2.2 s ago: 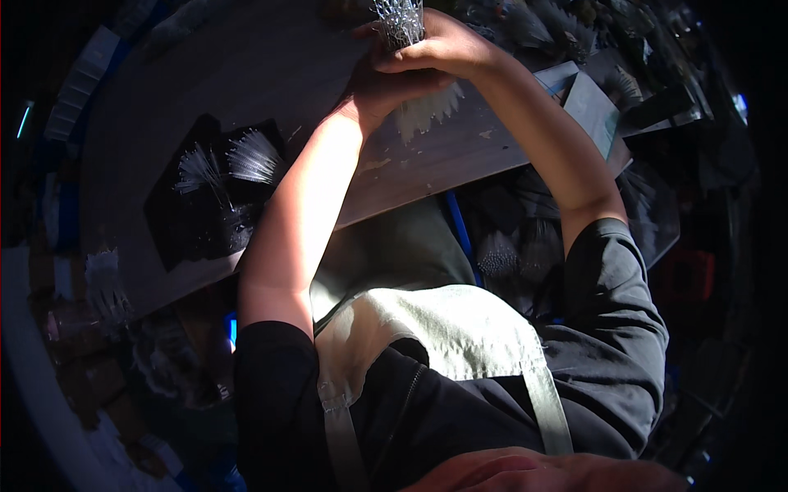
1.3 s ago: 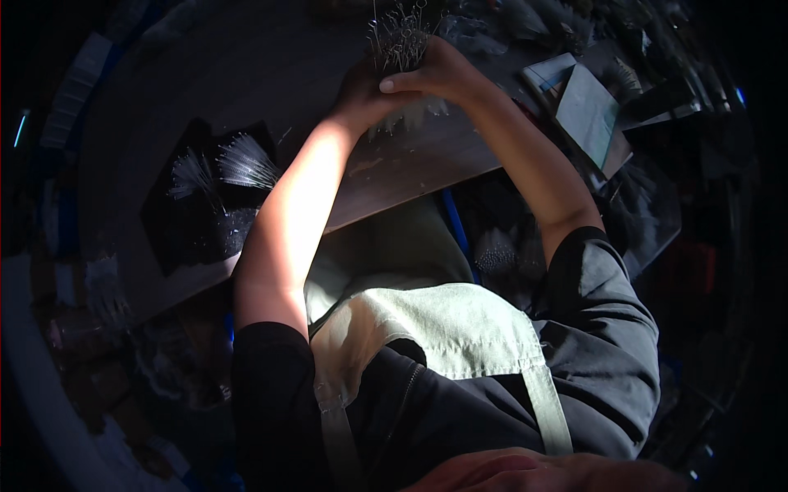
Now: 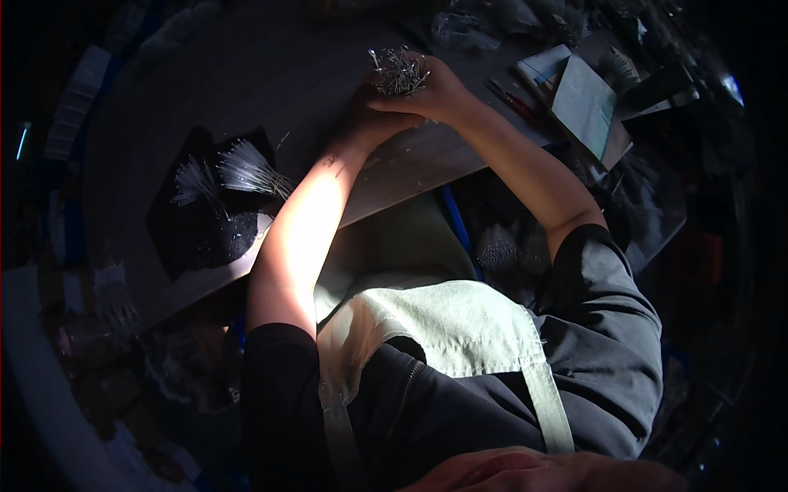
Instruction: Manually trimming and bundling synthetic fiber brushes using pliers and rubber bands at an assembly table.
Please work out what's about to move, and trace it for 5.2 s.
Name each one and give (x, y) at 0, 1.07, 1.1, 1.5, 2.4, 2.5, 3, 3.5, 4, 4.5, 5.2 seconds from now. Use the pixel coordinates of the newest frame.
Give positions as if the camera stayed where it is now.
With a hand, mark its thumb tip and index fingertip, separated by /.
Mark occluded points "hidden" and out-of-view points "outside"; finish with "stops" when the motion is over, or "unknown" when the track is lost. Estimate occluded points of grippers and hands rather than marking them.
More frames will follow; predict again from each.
bundle of white fiber brushes with wire stems: (398, 77) (408, 117) (409, 116) (410, 115) (402, 96) (389, 90) (371, 110) (383, 111) (381, 122) (392, 130) (397, 136)
left hand: (424, 121)/(417, 91) (444, 62)/(444, 37) (446, 59)/(443, 34) (449, 85)/(433, 24) (421, 117)/(409, 82) (429, 118)/(418, 76) (406, 119)/(400, 98) (403, 115)/(399, 110) (402, 123)/(396, 116) (404, 124)/(399, 115) (406, 127)/(403, 115)
right hand: (374, 108)/(372, 74) (370, 90)/(366, 62) (370, 90)/(364, 60) (374, 82)/(369, 45) (375, 82)/(377, 33) (362, 90)/(379, 68) (396, 86)/(386, 51) (426, 54)/(426, 48) outside outside outside

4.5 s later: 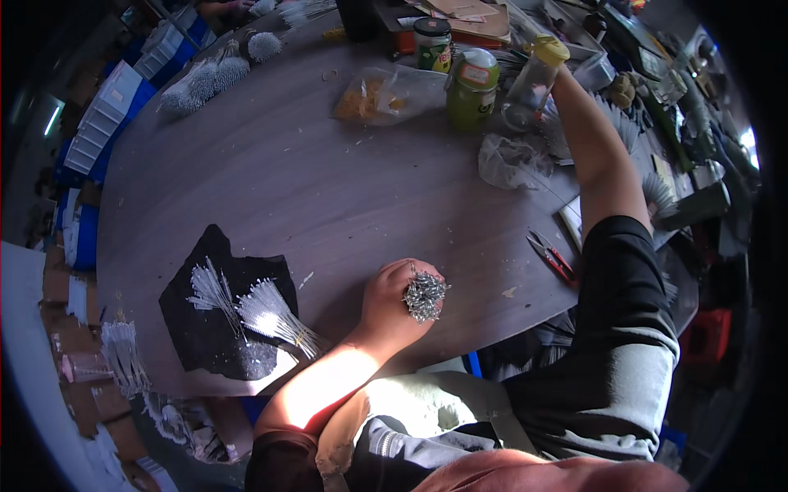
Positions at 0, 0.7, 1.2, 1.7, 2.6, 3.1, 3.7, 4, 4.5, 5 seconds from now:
bundle of white fiber brushes with wire stems: (424, 296) (429, 306) (424, 291) (417, 262) (450, 236) (450, 240) (446, 236) (457, 237) (457, 236) (465, 235)
yellow paper sheet: hidden hidden (569, 35) (735, 180) (726, 217) (732, 244) hidden hidden hidden hidden
dark green pen: hidden hidden (610, 34) hidden (734, 243) (736, 254) (735, 255) (730, 259) (735, 265) hidden
left hand: (437, 288)/(433, 281) (438, 291)/(438, 285) (435, 287)/(434, 277) (433, 268)/(422, 258) (462, 247)/(453, 234) (463, 250)/(453, 239) (462, 246)/(451, 236) (464, 249)/(456, 234) stops
right hand: (520, 53)/(525, 49) (522, 66)/(528, 66) (592, 29)/(592, 34) unknown

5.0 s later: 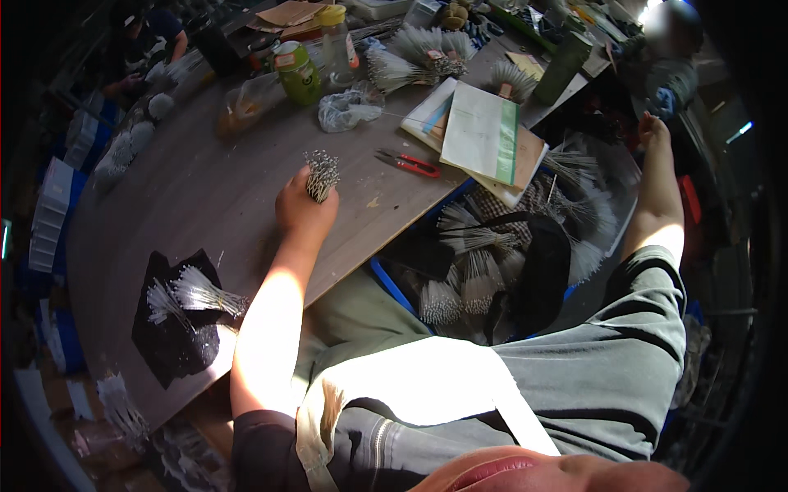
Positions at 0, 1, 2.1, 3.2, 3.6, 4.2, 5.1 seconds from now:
bundle of white fiber brushes with wire stems: (321, 176) (326, 174) (331, 205) (289, 227) (300, 222) (295, 212) (292, 215)
left hand: (326, 186)/(318, 176) (333, 184)/(323, 170) (349, 223)/(346, 201) (322, 227)/(312, 217) (329, 224)/(319, 219) (333, 228)/(313, 205) (340, 235)/(312, 209)
right hand: (650, 111)/(649, 109) (622, 62)/(620, 51) (329, 252)/(293, 183) (275, 259)/(276, 237) (290, 259)/(286, 235) (281, 241)/(281, 223) (282, 239)/(286, 220)

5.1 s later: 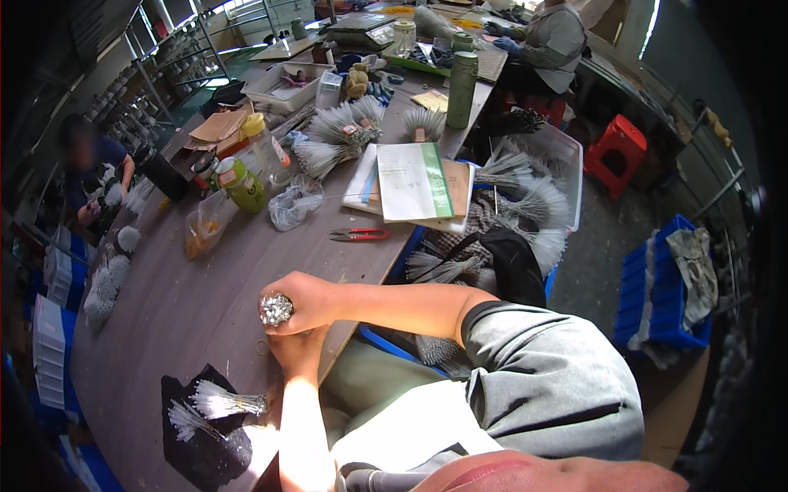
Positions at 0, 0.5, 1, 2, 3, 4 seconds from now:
bundle of white fiber brushes with wire stems: (277, 311) (290, 338) (276, 317) (272, 318) (270, 323) hidden
left hand: (324, 316)/(292, 301) (316, 319)/(289, 308) (327, 342)/(273, 327) (316, 360)/(304, 351) (279, 308)/(252, 280) (329, 295)/(305, 265)
right hand: (275, 334)/(273, 317) (279, 351)/(276, 334) (269, 337)/(268, 318) (269, 334)/(265, 315) (270, 339)/(263, 324) (274, 319)/(264, 303)

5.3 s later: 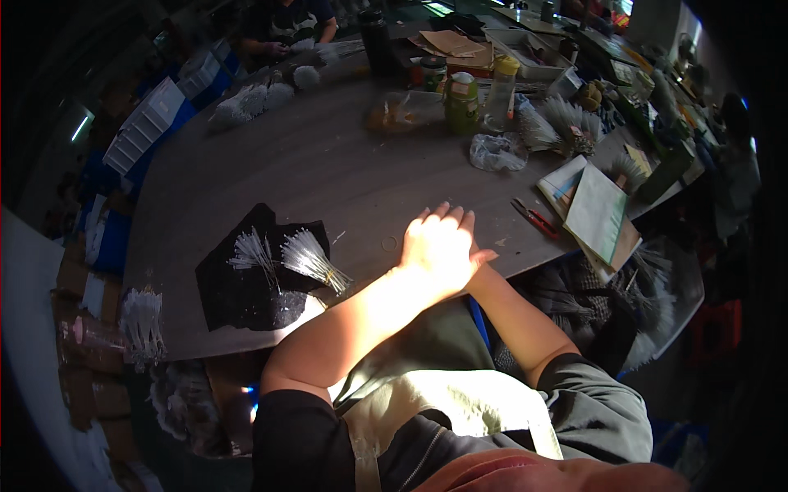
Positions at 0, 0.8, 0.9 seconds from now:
left hand: (488, 258)/(466, 215) (476, 245)/(472, 197) (473, 236)/(470, 187)
right hand: (420, 244)/(419, 224) (418, 212)/(419, 187) (416, 235)/(418, 209)

